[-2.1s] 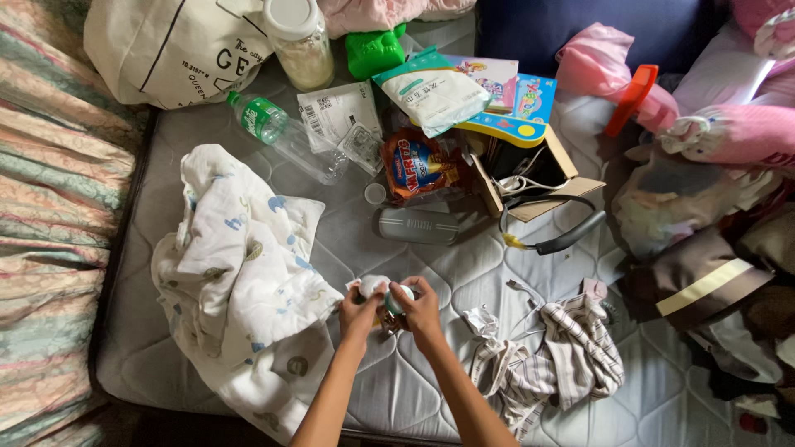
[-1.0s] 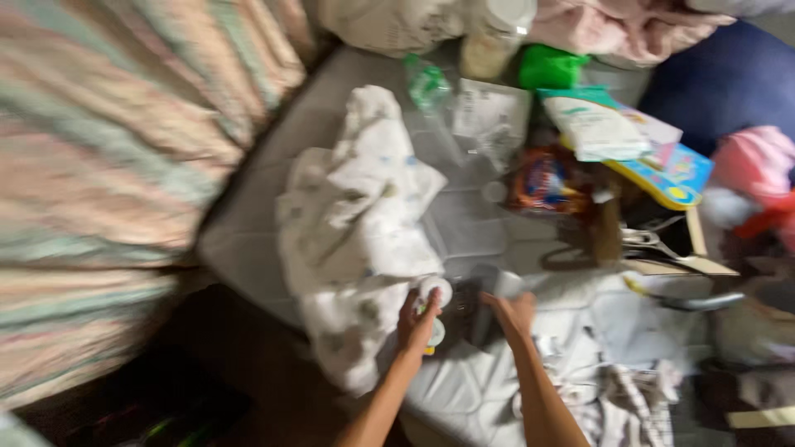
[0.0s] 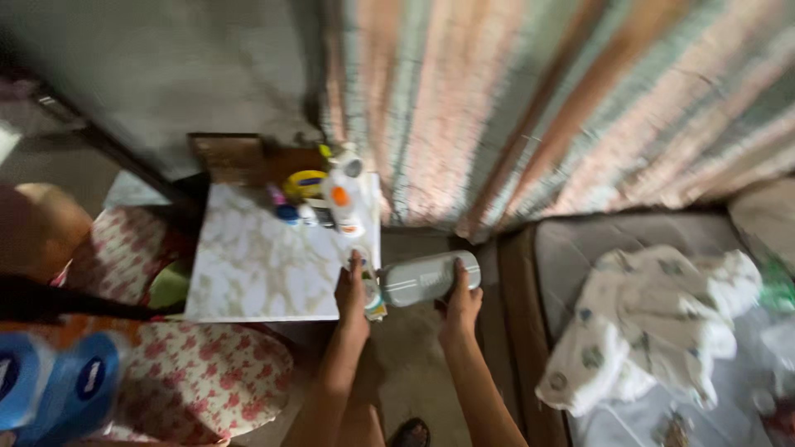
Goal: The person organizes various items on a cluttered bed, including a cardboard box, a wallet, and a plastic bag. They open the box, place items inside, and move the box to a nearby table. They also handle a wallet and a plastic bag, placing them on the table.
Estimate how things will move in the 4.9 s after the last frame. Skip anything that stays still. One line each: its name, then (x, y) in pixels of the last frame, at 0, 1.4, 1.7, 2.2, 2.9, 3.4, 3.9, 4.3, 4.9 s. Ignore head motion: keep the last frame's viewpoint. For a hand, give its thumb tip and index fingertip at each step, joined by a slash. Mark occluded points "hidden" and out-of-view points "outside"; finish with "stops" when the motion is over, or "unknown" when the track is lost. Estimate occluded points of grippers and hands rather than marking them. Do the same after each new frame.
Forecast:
grey glasses case: (429, 277) (245, 248) (241, 247) (218, 209) stops
small white round jar: (356, 262) (220, 289) (219, 282) (248, 297) (336, 259) (320, 260) hidden hidden hidden
small jar with pale green lid: (370, 294) (219, 308) (219, 300) (237, 316) (280, 284) (283, 279) (315, 258) (316, 251) (316, 251)
small yellow and white carton: (376, 313) (237, 333) (236, 324) (264, 314) (296, 302) (293, 309) (287, 291) (292, 278) (286, 263)
left hand: (354, 255)/(361, 259) (220, 289)/(223, 294) (221, 281)/(228, 286) (265, 300)/(257, 302) (272, 276)/(274, 276) (270, 282)/(269, 277) (280, 288)/(262, 290) (287, 275)/(269, 276) (294, 262)/(285, 257)
right hand: (461, 267)/(461, 278) (276, 259)/(295, 265) (273, 258)/(293, 264) (261, 287)/(261, 286) (341, 262)/(352, 262) (296, 290)/(299, 280) (326, 273)/(337, 275) (324, 285)/(324, 283) (305, 288)/(312, 279)

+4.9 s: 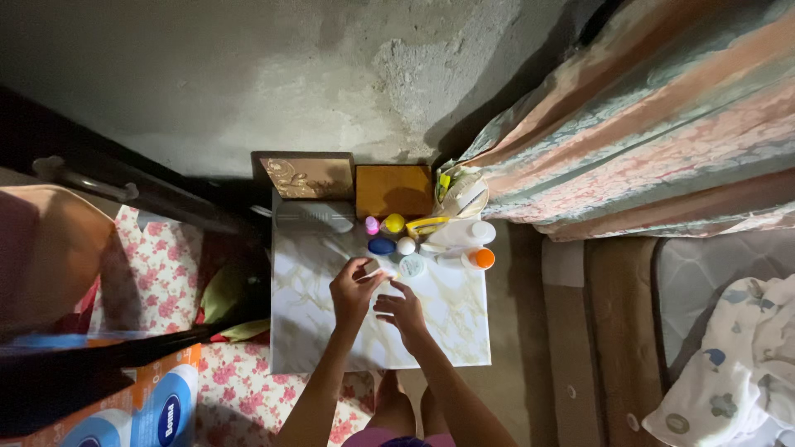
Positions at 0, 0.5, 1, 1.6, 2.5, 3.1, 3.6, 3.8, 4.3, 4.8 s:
small yellow and white carton: (373, 271) (370, 266) (376, 262) (366, 272) (373, 259) (360, 294) (349, 254) (327, 225) (338, 210) (338, 208)
left hand: (383, 272)/(370, 263) (356, 272)/(355, 274) (372, 273)/(357, 266) (359, 278)/(343, 272) (364, 274)/(344, 251) (378, 311)/(362, 291) (355, 263)/(342, 248) (339, 227)/(326, 221) (343, 221)/(335, 216) (340, 217)/(333, 212)
right hand: (386, 298)/(391, 283) (391, 300)/(395, 285) (391, 301)/(397, 290) (374, 305)/(377, 294) (390, 301)/(388, 295) (375, 313)/(382, 293) (358, 260)/(352, 242) (357, 256)/(366, 232) (369, 283)/(374, 264) (371, 288)/(376, 270)

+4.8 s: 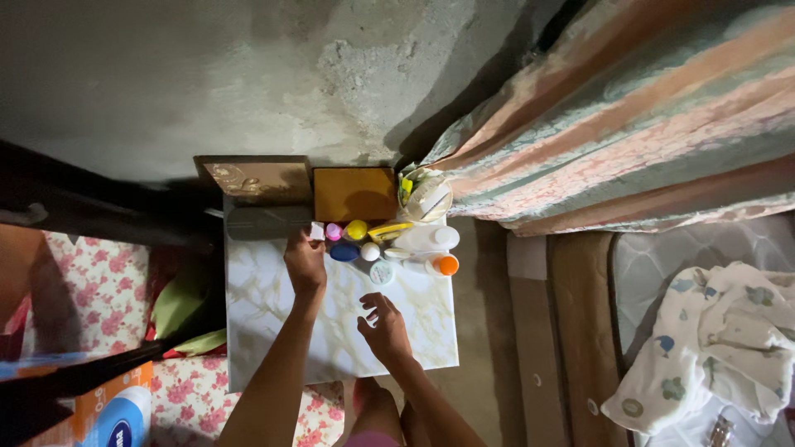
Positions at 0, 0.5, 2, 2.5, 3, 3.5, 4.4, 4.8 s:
small yellow and white carton: (317, 231) (338, 230) hidden hidden hidden hidden hidden hidden
left hand: (319, 239)/(311, 234) (337, 255)/(321, 241) outside outside outside outside outside outside
right hand: (359, 319)/(364, 299) (389, 326)/(396, 308) outside outside outside outside outside outside

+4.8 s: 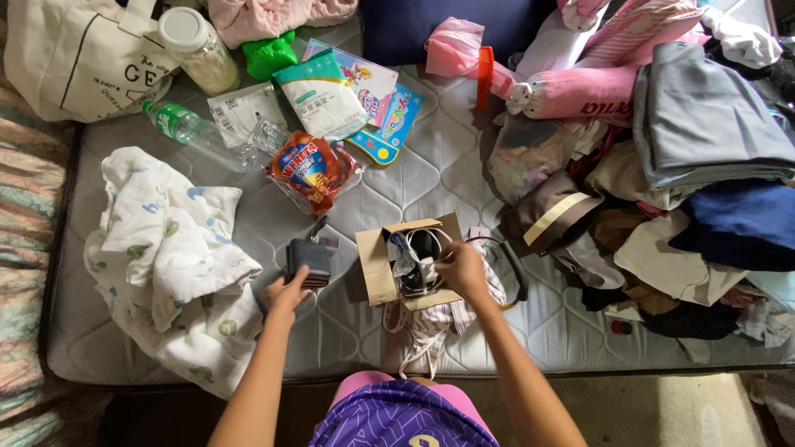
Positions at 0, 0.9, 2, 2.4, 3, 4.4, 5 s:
cardboard box: (411, 262) (414, 257) (433, 265) (428, 276) (423, 277) (428, 284) (422, 290)
white charger with cable: (426, 267) (497, 197) stops
crumpled white and blue wrapper: (400, 258) (410, 262) (366, 230) stops
black clamp mount: hidden hidden (424, 259) (408, 274) (545, 187) (512, 215) (512, 215)
thin black cable: hidden hidden hidden hidden (419, 205) (436, 165) (436, 165)
left hand: (307, 268)/(304, 274) (407, 247)/(408, 245) (391, 233)/(381, 245) (376, 262)/(370, 263) (370, 270)/(365, 269) (405, 297)/(413, 289) (397, 299)/(395, 296)
right hand: (439, 266)/(443, 259) (477, 246)/(483, 222) (548, 196)/(551, 183) (408, 273)/(417, 254) (550, 193)/(559, 193) (421, 307)/(422, 305) (418, 302)/(417, 304)

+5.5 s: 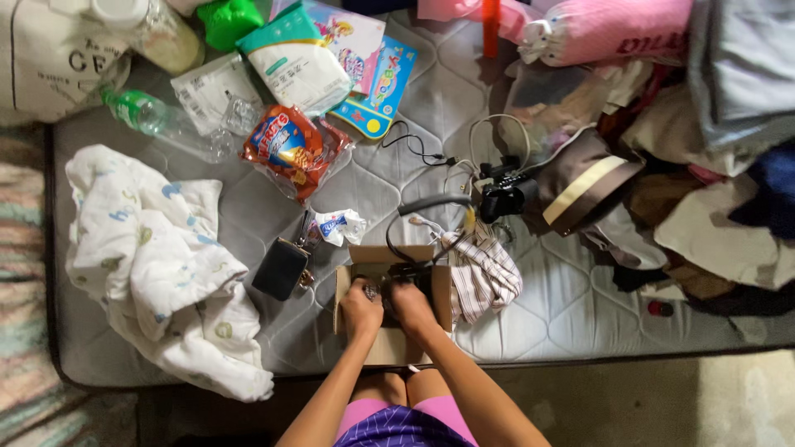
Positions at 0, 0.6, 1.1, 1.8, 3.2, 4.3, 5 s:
cardboard box: (393, 298) (435, 282) (435, 282) (435, 282) (411, 257) (472, 254) (487, 270)
black neck mount with grey pad: (429, 226) (429, 226) (429, 226) (429, 226) (429, 226) (429, 226) (476, 202)
clear plastic wrapper: (371, 292) (449, 295) (565, 377) (543, 389) stops
small blue cap: (379, 288) (379, 288) (403, 268) (373, 246) (341, 209) stops
left hand: (376, 296)/(368, 284) (440, 311)/(445, 291) (427, 304)/(422, 288) (389, 285)/(385, 259) (368, 260)/(358, 251) (409, 263)/(396, 254) (429, 274)/(420, 271)
right hand: (397, 309)/(396, 304) (472, 316)/(469, 309) (595, 400)/(602, 411) (466, 279)/(460, 275) (507, 238)/(504, 233) (466, 229)/(477, 229) (433, 242)/(446, 247)

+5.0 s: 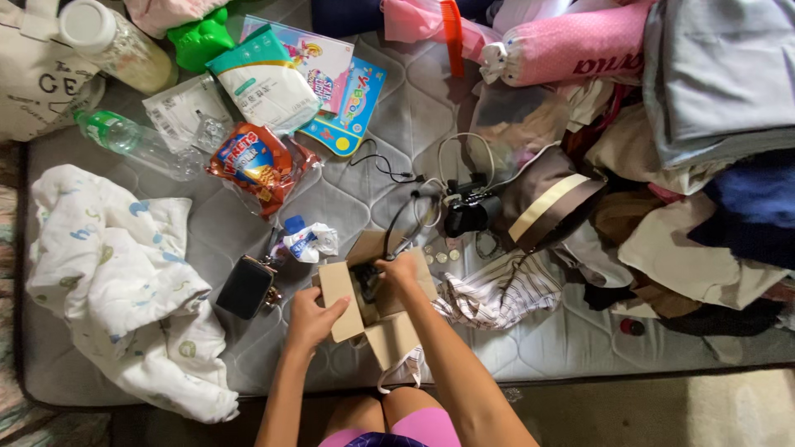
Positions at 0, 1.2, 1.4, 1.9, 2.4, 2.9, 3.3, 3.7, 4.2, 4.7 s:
cardboard box: (379, 302) (399, 280) (377, 300) (364, 290) (360, 304) (288, 295) (291, 364) (335, 329) (374, 388) (343, 372)
black neck mount with grey pad: (404, 223) (403, 151) stops
striped cloth: (497, 292) (497, 292) (497, 292) (497, 292) (497, 292) (349, 398) (368, 393) (358, 425) outside (424, 347)
left hand: (347, 300)/(340, 295) (357, 363)/(361, 342) (330, 377)/(348, 351) (314, 377)/(330, 352) (284, 326)/(310, 305) (264, 311)/(274, 299) (270, 378)/(293, 357) (280, 338)/(311, 312) (306, 373)/(328, 349) (293, 376)/(301, 347)
right hand: (376, 260)/(389, 265) (378, 300)/(380, 280) (386, 314)/(384, 294) (403, 332)/(383, 313) (407, 333)/(391, 316) (312, 413)/(321, 382) (295, 380)/(306, 353) (356, 382)/(353, 364) (387, 387)/(372, 375) (397, 344)/(391, 338)

